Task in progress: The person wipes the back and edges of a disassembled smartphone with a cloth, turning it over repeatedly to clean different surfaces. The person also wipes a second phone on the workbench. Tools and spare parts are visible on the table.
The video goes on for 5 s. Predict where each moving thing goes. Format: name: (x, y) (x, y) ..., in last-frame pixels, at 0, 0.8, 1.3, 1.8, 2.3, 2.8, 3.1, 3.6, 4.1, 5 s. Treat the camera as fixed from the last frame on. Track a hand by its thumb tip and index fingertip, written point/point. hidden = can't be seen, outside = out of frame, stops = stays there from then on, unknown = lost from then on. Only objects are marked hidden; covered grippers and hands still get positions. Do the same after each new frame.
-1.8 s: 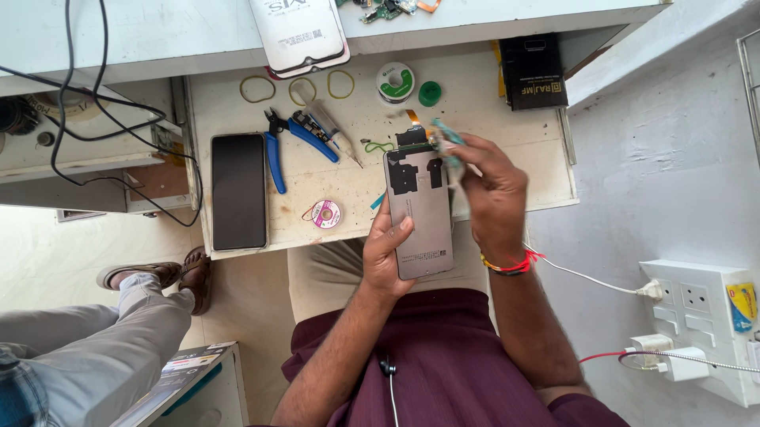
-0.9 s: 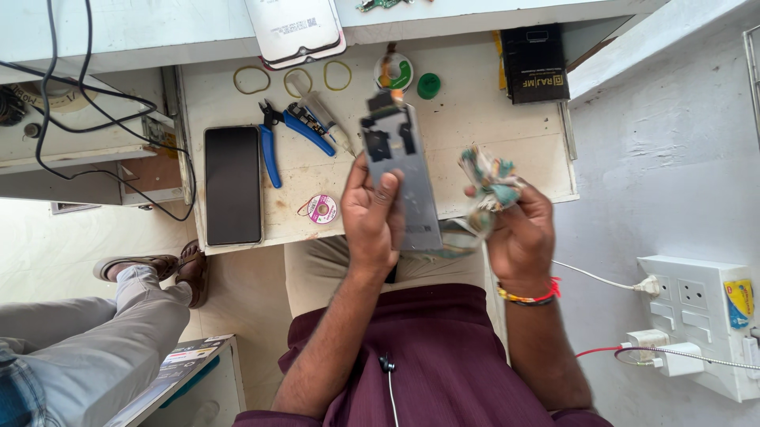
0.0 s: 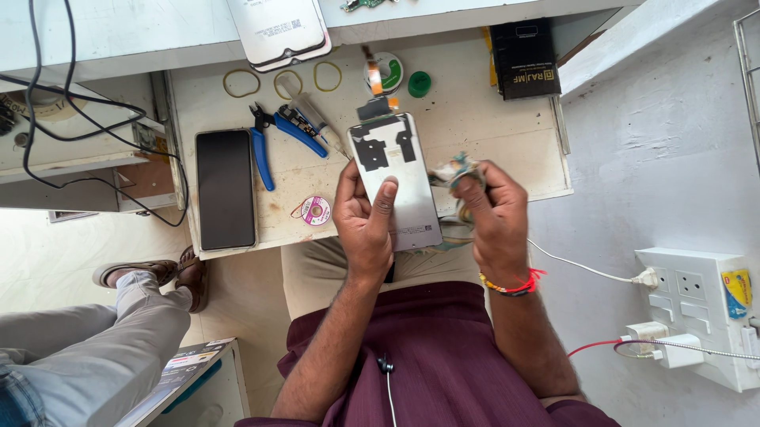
phone display panel with silver back: (395, 181) (410, 206) (409, 212) (406, 188) (392, 160) (404, 182) (417, 226) (408, 234) (413, 254) (411, 258)
striped teal and beige cloth: (458, 184) (426, 193) (424, 155) (440, 154) (388, 214) (424, 162) (419, 163) (463, 178) (450, 186) (406, 168)
left hand: (390, 184)/(370, 154) (379, 204)/(421, 178) (379, 206)/(411, 178) (369, 175)/(409, 166) (350, 156)/(385, 122) (391, 202)/(402, 148) (401, 194)/(412, 162) (414, 193)/(391, 142) (415, 220)/(408, 184) (416, 217)/(408, 190)
right hand: (462, 180)/(453, 178) (419, 202)/(422, 173) (419, 172)/(407, 137) (439, 175)/(421, 150) (406, 213)/(390, 204) (426, 169)/(414, 156) (420, 171)/(415, 158) (452, 133)/(454, 123) (432, 159)/(430, 145) (420, 171)/(403, 168)

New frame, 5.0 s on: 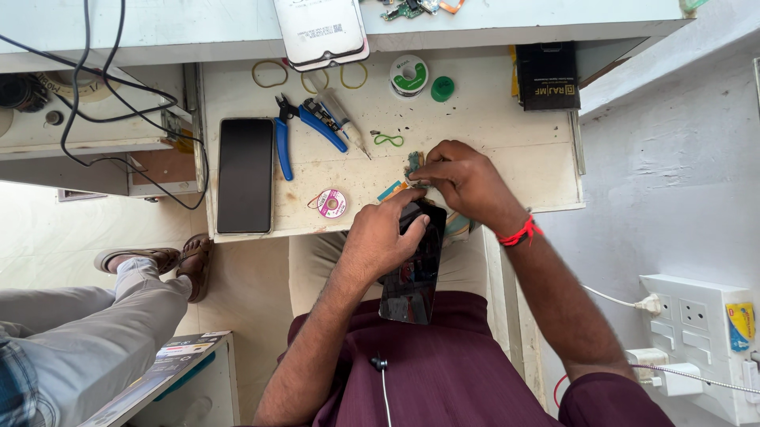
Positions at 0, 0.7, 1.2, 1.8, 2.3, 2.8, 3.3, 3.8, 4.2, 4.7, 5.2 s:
phone display panel with silver back: (416, 262) (413, 262) (411, 261) (411, 263) (409, 263) (419, 253) (453, 203) (423, 184) (418, 182) (418, 185) (418, 194)
striped teal and beige cloth: (420, 173) (431, 186) (438, 175) (411, 167) (428, 171) (481, 194) (484, 166) (436, 184) (438, 172) (436, 195) (453, 179)
left hand: (425, 222)/(419, 195) (424, 223)/(412, 176) (419, 223)/(409, 180) (421, 222)/(409, 184) (422, 222)/(411, 177) (425, 228)/(410, 173) (440, 180)/(404, 136) (403, 164)/(440, 146) (387, 173)/(429, 162) (391, 176)/(439, 156) (388, 191)/(423, 175)
right hand: (433, 177)/(417, 173) (448, 189)/(422, 183) (453, 174)/(424, 158) (422, 174)/(413, 171) (448, 171)/(439, 168) (494, 145)/(490, 135) (482, 167)/(473, 151) (444, 181)/(435, 159) (451, 156)/(438, 129) (451, 174)/(434, 153) (472, 156)/(452, 134)

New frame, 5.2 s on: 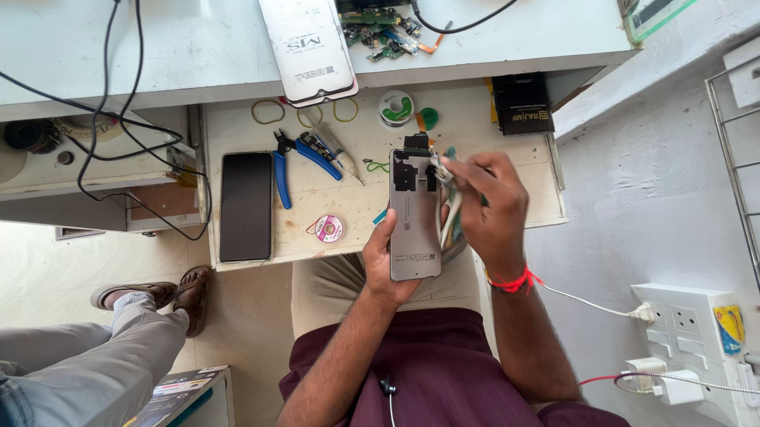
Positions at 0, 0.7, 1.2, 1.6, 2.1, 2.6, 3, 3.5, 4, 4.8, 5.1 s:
phone display panel with silver back: (416, 215) (413, 214) (410, 214) (408, 216) (411, 211) (411, 199) (377, 218) (402, 239) (258, 155) hidden hidden
striped teal and beige cloth: (449, 199) (448, 218) (436, 218) (431, 225) (450, 221) (410, 249) (459, 232) (451, 226) (445, 239) stops
left hand: (387, 213)/(420, 197) (391, 213)/(413, 178) (391, 215)/(411, 177) (397, 222)/(416, 174) (388, 209)/(405, 176) (395, 199)/(400, 173) (375, 210)/(420, 195) (367, 222)/(403, 185) (328, 255)/(237, 96) outside outside
right hand: (465, 178)/(446, 158) (466, 201)/(443, 175) (452, 201)/(433, 176) (442, 206)/(425, 183) (462, 205)/(445, 188) (423, 259)/(402, 251) (468, 187)/(464, 177) (455, 187)/(448, 180) stops

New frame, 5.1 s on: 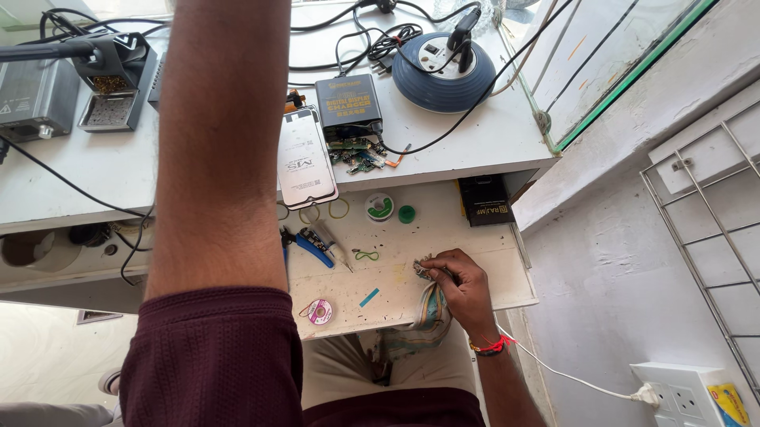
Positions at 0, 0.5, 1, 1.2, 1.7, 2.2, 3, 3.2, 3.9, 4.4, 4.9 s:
phone display panel with white MS-marked back: (305, 159) (305, 159) (305, 159) (305, 159) (295, 164) (270, 169) (376, 302) (388, 299) (381, 293) (388, 294) (392, 295)
striped teal and beige cloth: (427, 311) (426, 313) (428, 321) (426, 321) (428, 328) (428, 331) (524, 332) (531, 352) (379, 253) (390, 241) (396, 263)
left hand: (391, 36)/outside (389, 35)/outside (371, 72)/(329, 37) (358, 89)/(315, 56) (327, 182)/(271, 157) (289, 177)/(235, 141) (326, 310)/(374, 265) (337, 299)/(383, 260) (366, 287)/(392, 257) (369, 279)/(406, 256) (368, 278)/(408, 260)
right hand: (432, 270)/(423, 263) (430, 273)/(421, 266) (431, 277)/(423, 269) (431, 279)/(423, 272) (430, 282)/(423, 275) (434, 284)/(426, 277) (577, 314)/(578, 300) (596, 333)/(602, 327) (382, 328)/(385, 264) (388, 307)/(389, 259) (397, 288)/(388, 258)

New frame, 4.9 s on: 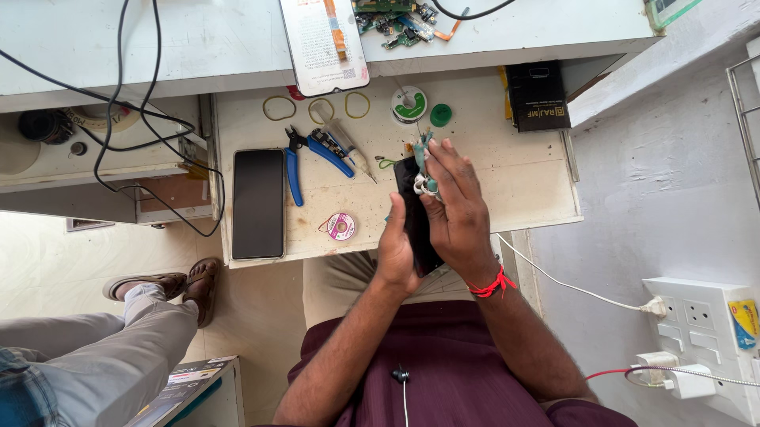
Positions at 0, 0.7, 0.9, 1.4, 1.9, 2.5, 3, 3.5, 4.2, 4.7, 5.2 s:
phone display panel with white MS-marked back: (412, 213) (402, 192) (393, 199) (379, 181) (379, 189) (396, 199) (408, 199) (398, 201) (397, 201) (403, 202) (405, 200)
striped teal and beige cloth: (424, 176) (389, 210) (409, 203) (381, 226) (404, 245) (495, 226) (435, 241) (424, 247) stops
left hand: (386, 193)/(432, 175) (354, 176)/(408, 150) (355, 175)/(406, 146) (334, 172)/(372, 135) (359, 182)/(361, 139) (382, 202)/(383, 145) (380, 195)/(396, 149) (364, 189)/(391, 154) (365, 188)/(396, 158) (373, 188)/(398, 158) (376, 186)/(409, 162)
right hand: (422, 205)/(416, 169) (390, 272)/(389, 199) (399, 254)/(407, 183) (388, 273)/(381, 219) (423, 259)/(407, 257) (530, 185)/(527, 168) (432, 222)/(435, 211) (415, 221)/(423, 210) (412, 225)/(418, 213) (409, 219)/(416, 211) (408, 217)/(417, 209)

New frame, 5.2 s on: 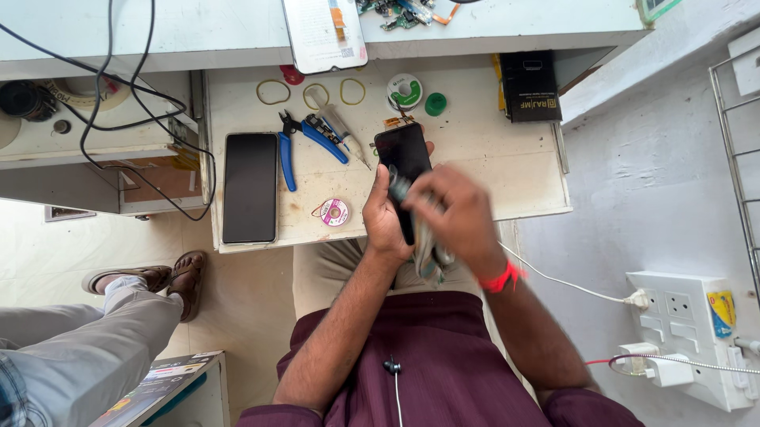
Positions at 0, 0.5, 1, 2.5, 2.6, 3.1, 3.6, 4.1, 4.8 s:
phone display panel with white MS-marked back: (406, 181) (410, 180) (414, 187) (413, 183) (410, 172) (410, 173) (413, 180) (424, 185) (418, 182)
striped teal and beige cloth: (423, 231) (411, 229) (408, 209) (431, 165) (416, 173) (443, 218) (441, 187) (481, 178) (407, 140)
left hand: (377, 167)/(410, 144) (371, 165)/(417, 145) (375, 178)/(418, 157) (386, 170)/(422, 152) (384, 167)/(419, 151) (440, 187)/(421, 144) (407, 171)/(421, 155) (391, 167)/(426, 146) (385, 164)/(421, 149)
right hand: (409, 198)/(418, 190) (412, 210)/(395, 197) (397, 261)/(409, 202) (419, 180)/(434, 123) (415, 197)/(427, 138) (428, 131)/(441, 87) (430, 201)/(435, 158) (506, 142)/(501, 124) (424, 187)/(403, 165)

